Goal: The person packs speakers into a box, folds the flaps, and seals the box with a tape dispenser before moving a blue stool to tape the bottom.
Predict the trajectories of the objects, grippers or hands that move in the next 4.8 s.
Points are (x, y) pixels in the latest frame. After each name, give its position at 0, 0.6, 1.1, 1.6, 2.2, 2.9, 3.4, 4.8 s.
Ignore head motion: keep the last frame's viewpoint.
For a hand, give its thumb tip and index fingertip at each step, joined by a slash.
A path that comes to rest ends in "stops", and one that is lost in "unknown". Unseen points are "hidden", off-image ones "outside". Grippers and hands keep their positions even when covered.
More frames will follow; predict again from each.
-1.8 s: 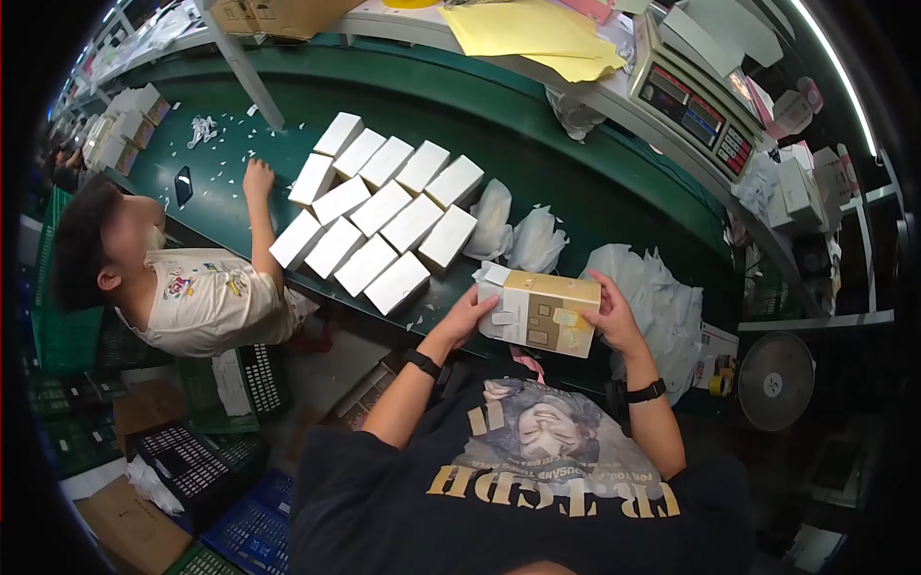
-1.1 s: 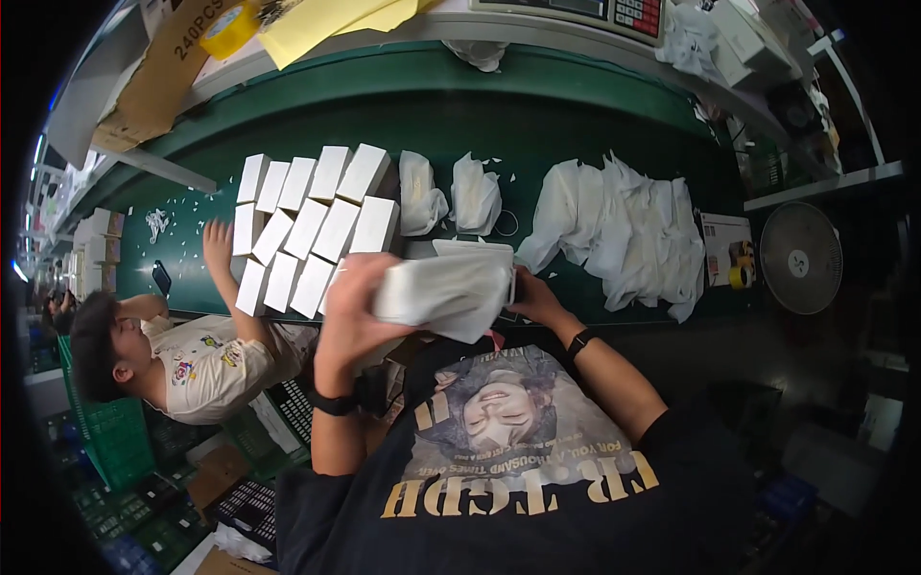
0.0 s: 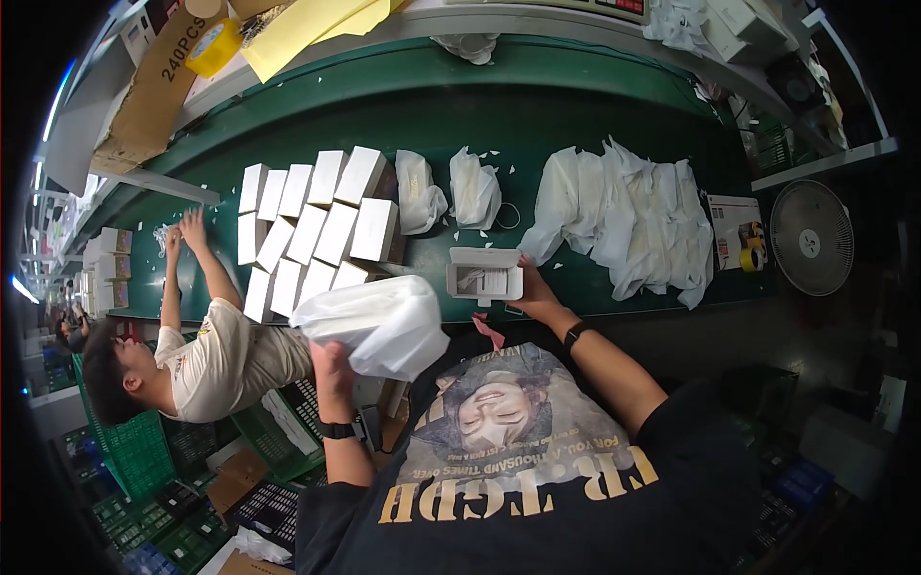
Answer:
printed speaker box with white lid: (485, 275) (474, 279) (474, 279) (474, 279) (474, 279) (415, 327) (432, 320) (422, 374)
speaker wrapped in white plastic: (374, 326) (440, 284) (475, 266) (480, 271) (490, 280) (499, 273) (507, 267) hidden
left hand: (323, 344)/(331, 308) (405, 295)/(398, 263) (483, 287)/(463, 245) (482, 295)/(485, 251) (484, 306)/(486, 274) (477, 305)/(480, 281) (484, 283)/(459, 259) (462, 270)/(471, 268)
right hand: (504, 296)/(501, 266) (483, 299)/(487, 250) (514, 265)/(491, 263) (515, 284)/(493, 284) (526, 300)/(525, 291) (521, 276)/(531, 267) (524, 265)/(532, 252) (511, 247)/(507, 229)

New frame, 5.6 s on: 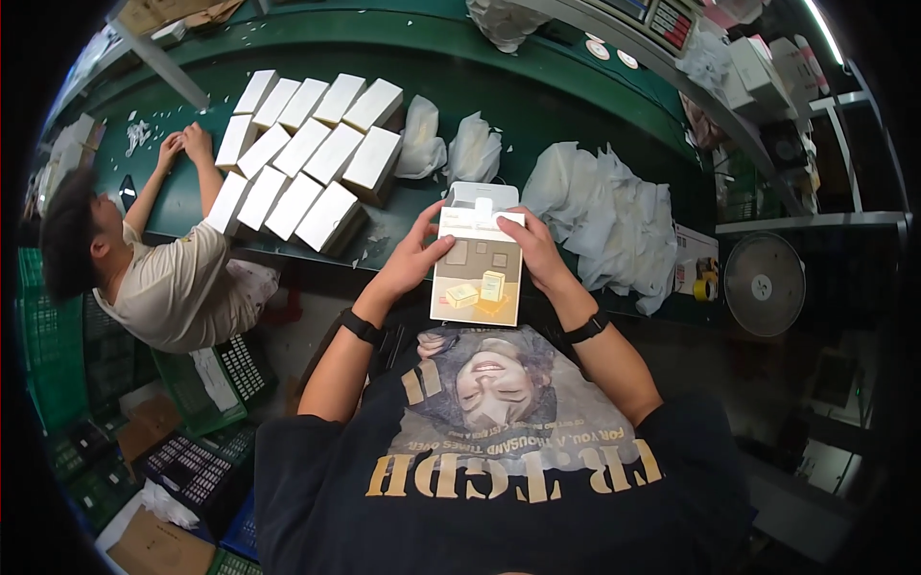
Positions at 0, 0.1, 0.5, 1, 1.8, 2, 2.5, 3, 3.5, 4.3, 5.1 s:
printed speaker box with white lid: (478, 266) (485, 264) (515, 266) (509, 226) (521, 219) (518, 224) (505, 232) (512, 233) (515, 210) (540, 211) (560, 215)
speaker wrapped in white plastic: hidden hidden hidden (494, 210) hidden hidden hidden hidden (482, 252) (486, 243) hidden
left hand: (449, 236)/(449, 211) (454, 234)/(453, 207) (462, 229)/(463, 201) (457, 229)/(462, 198) (502, 215)/(505, 200) (505, 216)/(507, 209) (504, 225)/(505, 221) (448, 291)/(454, 261) (463, 255)/(460, 230) (456, 214)/(467, 221) (460, 258)/(467, 230)
right hand: (504, 221)/(499, 220) (506, 220)/(500, 218) (523, 220)/(514, 213) (514, 232)/(515, 207) (503, 261)/(508, 240) (504, 261)/(508, 240) (504, 269)/(503, 247) (503, 301)/(508, 274) (503, 277)/(500, 247) (518, 235)/(509, 228) (508, 255)/(499, 231)

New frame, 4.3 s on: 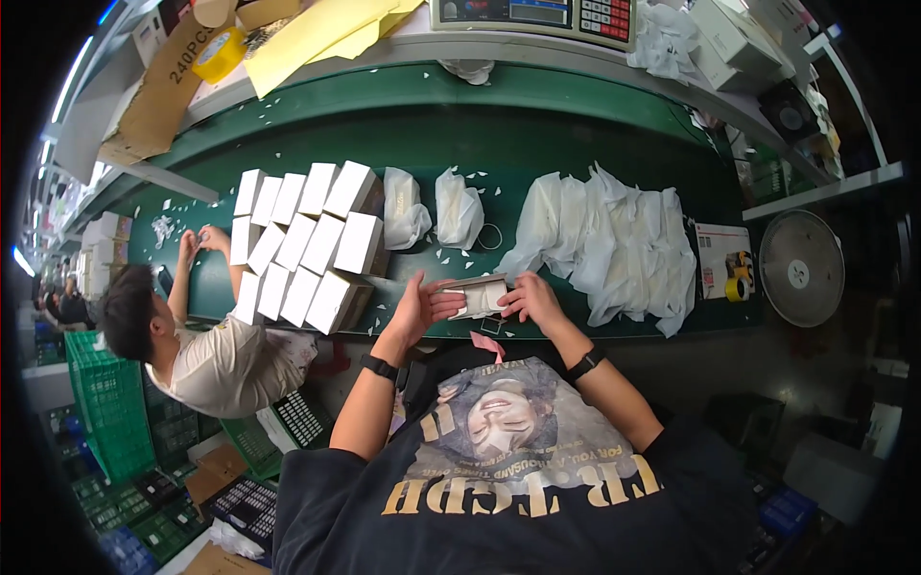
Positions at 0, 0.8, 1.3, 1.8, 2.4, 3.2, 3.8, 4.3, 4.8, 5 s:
left hand: (440, 280)/(456, 282) (455, 318)/(457, 291) (458, 318)/(466, 292) (457, 318)/(467, 290) (460, 319)/(467, 289) (458, 319)/(468, 290) (455, 320)/(468, 293) (481, 322)/(479, 288) (489, 326)/(492, 311) (484, 320)/(486, 303)
right hand: (509, 285)/(502, 277) (500, 308)/(486, 287) (497, 312)/(478, 295) (499, 308)/(480, 294) (497, 311)/(479, 297) (493, 312)/(478, 298) (497, 312)/(478, 298) (502, 308)/(485, 288) (501, 305)/(488, 286) (504, 304)/(492, 284)

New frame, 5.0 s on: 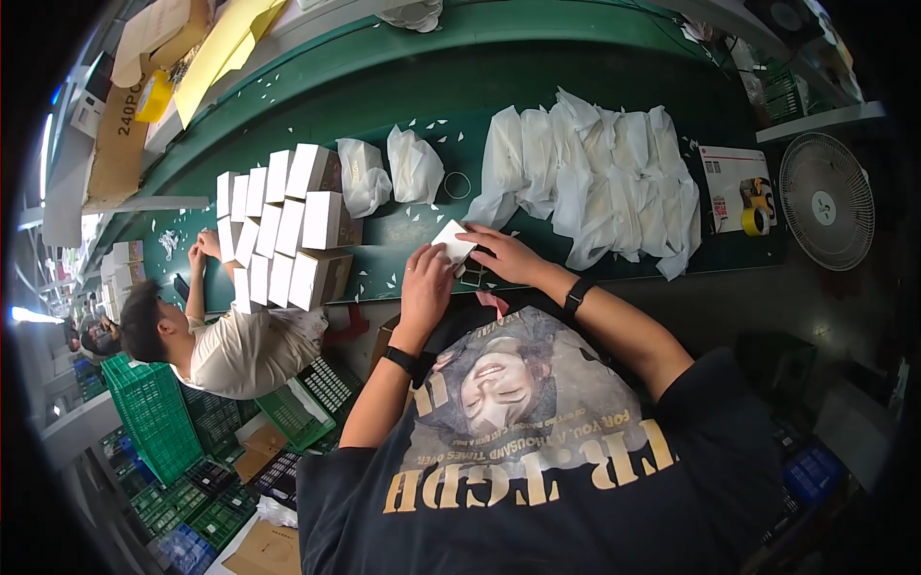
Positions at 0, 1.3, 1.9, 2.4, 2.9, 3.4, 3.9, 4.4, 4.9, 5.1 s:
left hand: (453, 277)/(451, 259) (439, 260)/(434, 247) (438, 258)/(433, 244) (442, 260)/(437, 246) (444, 261)/(438, 247) (458, 295)/(459, 276) (464, 290)/(468, 271) (462, 281)/(463, 274) (461, 269)/(458, 271) (457, 270)/(455, 269)
right hand: (474, 257)/(457, 238) (464, 262)/(449, 217) (479, 264)/(465, 245) (485, 276)/(472, 271) (484, 271)/(471, 263) (484, 270)/(478, 266) (490, 263)/(475, 259) stops

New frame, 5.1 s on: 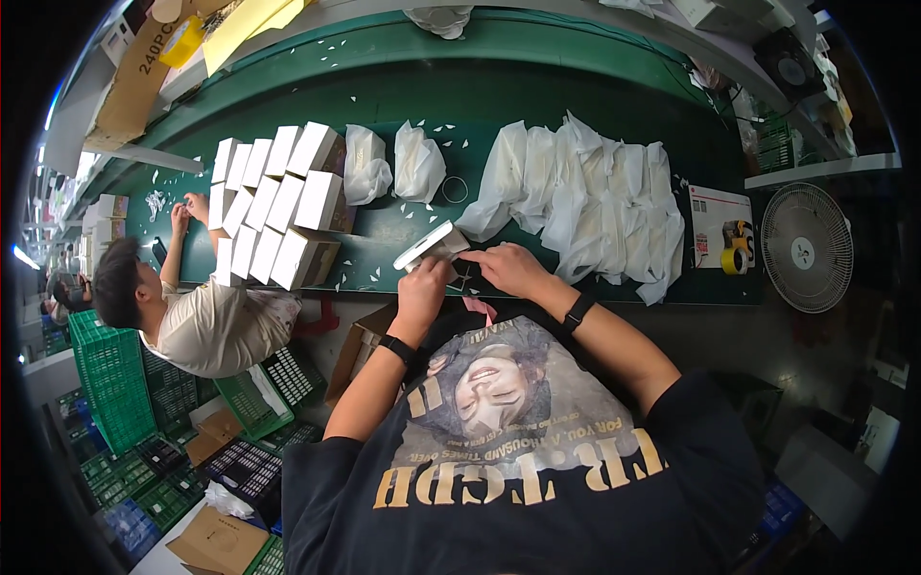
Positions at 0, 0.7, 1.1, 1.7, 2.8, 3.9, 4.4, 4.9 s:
left hand: (445, 270)/(443, 268) (451, 268)/(444, 275) (446, 267)/(439, 274) (443, 274)/(439, 272) (414, 263)/(409, 242) (431, 273)/(430, 243) (432, 270)/(422, 240) (442, 274)/(425, 234)
right hand: (484, 268)/(465, 255) (482, 269)/(463, 251) (482, 270)/(462, 253) (484, 271)/(462, 253) (456, 241)/(439, 226) (456, 262)/(432, 240) (455, 263)/(433, 236) (458, 266)/(467, 234)

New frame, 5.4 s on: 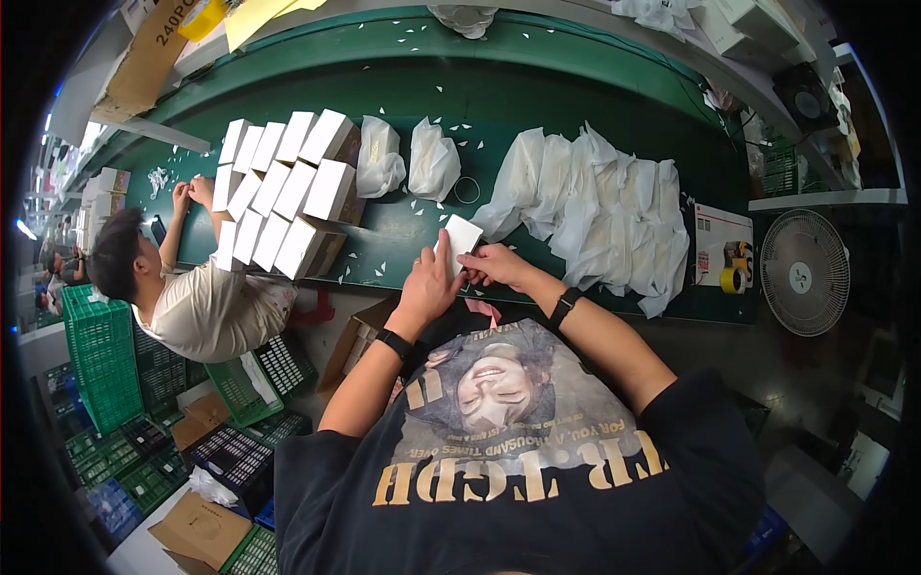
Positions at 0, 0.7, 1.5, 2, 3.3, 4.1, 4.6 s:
printed speaker box with white lid: (460, 244) (481, 236) (467, 237) (471, 236) (468, 231) (464, 230) (376, 337)
left hand: (463, 277)/(441, 231) (471, 271)/(450, 227) (470, 267)/(449, 224) (475, 263)/(466, 223) (476, 252)/(476, 227) (472, 252)/(448, 208) (357, 351)/(341, 338)
right hand: (461, 258)/(468, 270) (478, 252)/(484, 267) (477, 248)/(488, 264) (480, 247)/(490, 263) (486, 246)/(488, 256) (514, 270)/(514, 271) (524, 271)/(531, 271)

